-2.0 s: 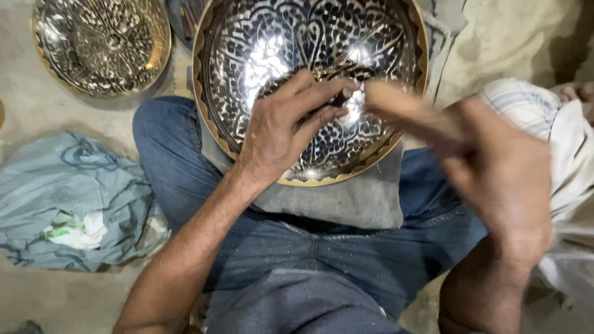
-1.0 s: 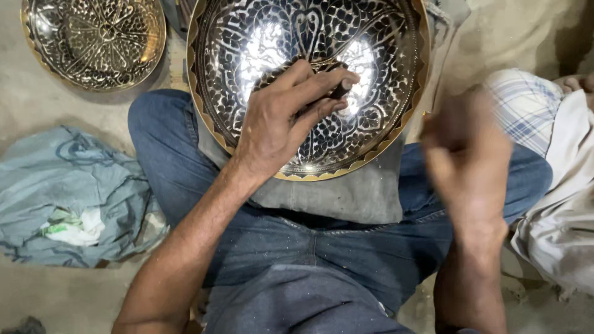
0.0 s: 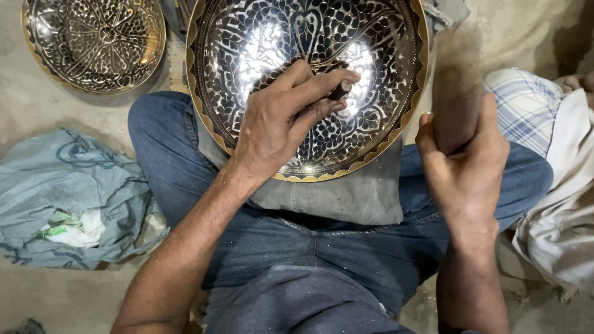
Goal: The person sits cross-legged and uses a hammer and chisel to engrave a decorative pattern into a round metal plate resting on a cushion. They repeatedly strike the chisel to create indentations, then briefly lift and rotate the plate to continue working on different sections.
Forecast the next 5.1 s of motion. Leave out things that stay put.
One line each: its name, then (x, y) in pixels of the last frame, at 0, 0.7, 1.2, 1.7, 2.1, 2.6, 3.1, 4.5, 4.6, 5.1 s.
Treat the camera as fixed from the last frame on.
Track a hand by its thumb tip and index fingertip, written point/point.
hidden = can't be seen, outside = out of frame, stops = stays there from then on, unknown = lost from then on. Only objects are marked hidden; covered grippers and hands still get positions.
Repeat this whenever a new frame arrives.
small metal chisel: (337, 92) (335, 93) (337, 92) (338, 92) (337, 93) (336, 94) (283, 85) (338, 83) stops
wooden block mallet: (457, 100) (402, 112) (409, 114) (454, 112) (405, 118) (421, 108) (418, 99) (470, 64) (449, 70) (454, 67)
left hand: (336, 107)/(349, 80) (334, 107)/(348, 73) (337, 106)/(352, 75) (335, 109)/(352, 78) (334, 107)/(352, 78) (332, 112)/(349, 81) (300, 90)/(300, 66) (336, 102)/(346, 69) (339, 100)/(349, 68) (337, 101)/(345, 73)
right hand: (428, 123)/(459, 100) (423, 131)/(439, 124) (423, 131)/(440, 116) (428, 123)/(455, 115) (420, 138)/(431, 117) (426, 138)/(450, 112) (388, 125)/(419, 99) (436, 96)/(473, 81) (438, 96)/(467, 85) (432, 98)/(465, 87)

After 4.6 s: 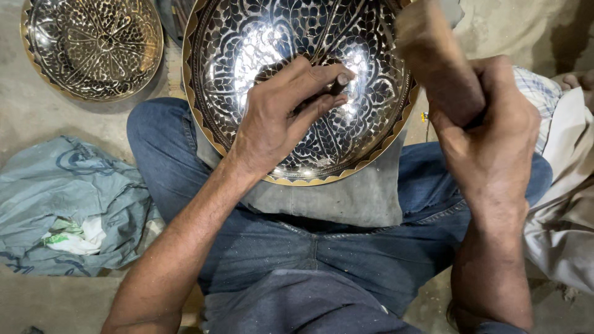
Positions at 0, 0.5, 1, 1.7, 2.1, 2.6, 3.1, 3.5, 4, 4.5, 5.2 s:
small metal chisel: (335, 86) (334, 85) (329, 89) (328, 88) (334, 85) (334, 84) (334, 86) (333, 87) (334, 88) (311, 72) (336, 91)
wooden block mallet: (445, 70) (450, 67) (401, 96) (401, 98) (445, 76) (405, 97) (428, 90) (425, 89) (406, 100) (435, 82) (406, 107)
left hand: (336, 102)/(346, 70) (335, 103)/(342, 75) (339, 103)/(342, 70) (336, 103)/(339, 74) (335, 102)/(343, 75) (336, 101)/(343, 66) (334, 103)/(345, 70) (335, 104)/(348, 72) (334, 106)/(345, 71) (328, 90)/(337, 65) (340, 112)/(345, 80)
right hand: (435, 96)/(464, 85) (430, 98)/(461, 87) (437, 113)/(457, 103) (442, 101)/(454, 105) (436, 100)/(456, 72) (427, 118)/(444, 106) (423, 108)/(446, 104) (416, 117)/(446, 97) (427, 109)/(446, 103) (437, 116)/(469, 92) (421, 138)/(436, 97)

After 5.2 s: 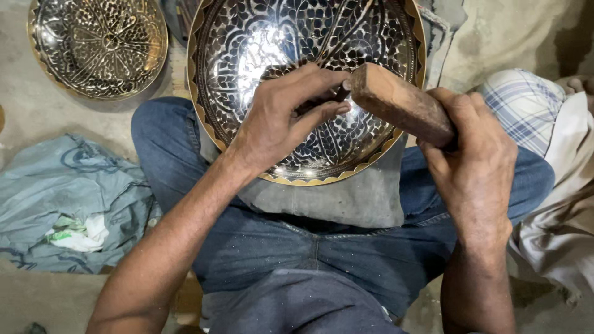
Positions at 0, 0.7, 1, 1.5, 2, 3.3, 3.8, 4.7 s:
small metal chisel: (339, 93) (337, 95) (340, 95) (332, 99) (338, 96) (352, 81) stops
wooden block mallet: (408, 109) (406, 106) (427, 100) (397, 108) (423, 98) (421, 89) (490, 70) (413, 97)
left hand: (342, 113)/(348, 82) (343, 110)/(350, 81) (339, 114)/(347, 86) (342, 111)/(347, 89) (336, 114)/(350, 86) (355, 97)/(367, 66) stops
right hand: (423, 140)/(438, 99) (437, 132)/(450, 114) (430, 119)/(453, 109) (428, 133)/(445, 114) (417, 133)/(447, 106) (440, 122)/(461, 94) (450, 107)/(473, 94) (436, 121)/(454, 108)

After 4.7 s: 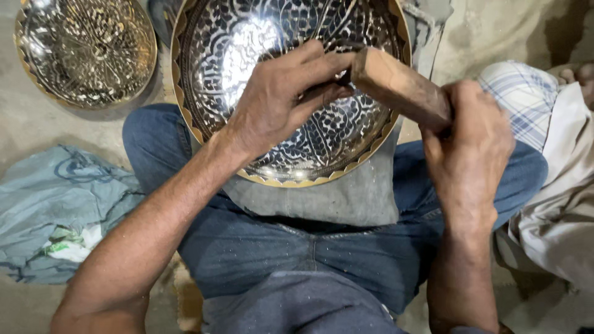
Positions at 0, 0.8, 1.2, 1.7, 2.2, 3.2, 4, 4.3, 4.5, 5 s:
small metal chisel: (344, 80) (344, 81) (345, 81) (351, 78) (347, 80) (336, 71) stops
wooden block mallet: (407, 92) (404, 94) (403, 95) (449, 90) (403, 99) (403, 84) (439, 66) (451, 59) stops
left hand: (350, 92)/(360, 65) (349, 93)/(366, 58) (350, 95)/(363, 66) (348, 96)/(369, 66) (347, 96)/(366, 63) (345, 85)/(355, 52) (346, 91)/(356, 57) (345, 88)/(353, 57) (347, 90)/(356, 53) (348, 87)/(358, 55)
right hand: (430, 115)/(447, 101) (423, 121)/(441, 105) (424, 119)/(443, 110) (423, 122)/(455, 105) (422, 127)/(441, 110) (419, 109)/(435, 77) (433, 103)/(459, 84) (425, 88)/(463, 80) (429, 87)/(464, 82) (426, 88)/(458, 64)

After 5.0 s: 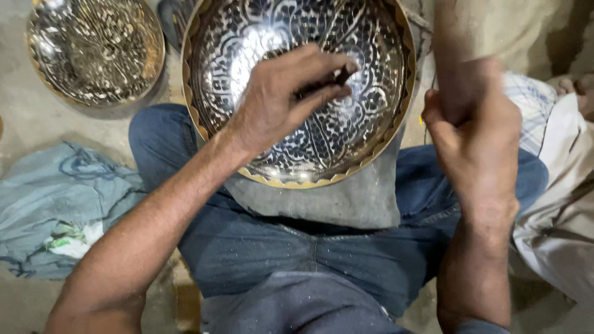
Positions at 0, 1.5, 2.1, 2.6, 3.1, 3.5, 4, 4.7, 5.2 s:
small metal chisel: (342, 76) (342, 76) (341, 78) (340, 76) (343, 71) (338, 75) (342, 71) (339, 74) (328, 75)
wooden block mallet: (457, 67) (414, 80) (406, 82) (412, 81) (437, 67) (410, 82) (436, 70) (466, 61) (418, 83)
left hand: (353, 92)/(364, 61) (350, 90)/(355, 62) (352, 95)/(354, 65) (350, 90)/(354, 60) (344, 93)/(353, 61) (347, 89)/(351, 59) (343, 92)/(351, 57) (340, 93)/(345, 62) (329, 90)/(343, 64)
right hand: (431, 95)/(463, 71) (449, 101)/(472, 95) (433, 110)/(453, 94) (438, 98)/(462, 88) (442, 104)/(461, 79) (439, 103)/(459, 91) (438, 104)/(458, 78) (432, 97)/(461, 87) (429, 104)/(443, 87)

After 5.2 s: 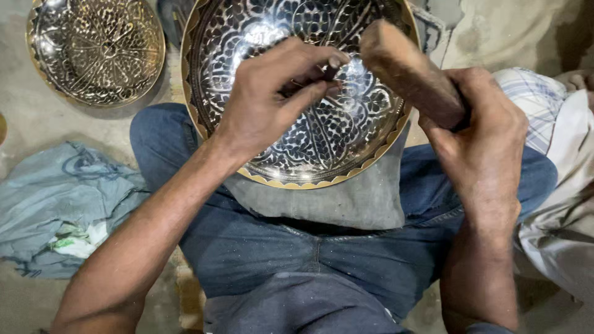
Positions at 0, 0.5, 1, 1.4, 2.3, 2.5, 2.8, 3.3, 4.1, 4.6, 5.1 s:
large engraved black and brass plate: (301, 73) (301, 77) (318, 69) stops
small metal chisel: (329, 72) (298, 71) (303, 77) (319, 76) (322, 72) (327, 72) (327, 70) (328, 70) (326, 75) (325, 72) (322, 79)
wooden block mallet: (420, 80) (431, 67) (422, 64) (403, 53) (440, 8) (431, 21) outside (460, 18) (413, 57) (458, 16) (403, 61)
left hand: (329, 87)/(343, 61) (321, 76)/(315, 52) (318, 85)/(313, 63) (326, 84)/(318, 66) (330, 84)/(324, 65) (335, 81)/(329, 62) (339, 83)/(329, 58) (336, 83)/(330, 59) (330, 84)/(323, 56) stops
right hand: (431, 101)/(446, 84) (403, 103)/(429, 81) (437, 88)/(464, 63) (456, 67)/(469, 46) (456, 53)/(483, 25) (462, 58)/(488, 30) (461, 43)/(496, 9) (457, 61)/(485, 27) (458, 78)/(472, 36) (454, 65)/(485, 35) (451, 75)/(471, 46)

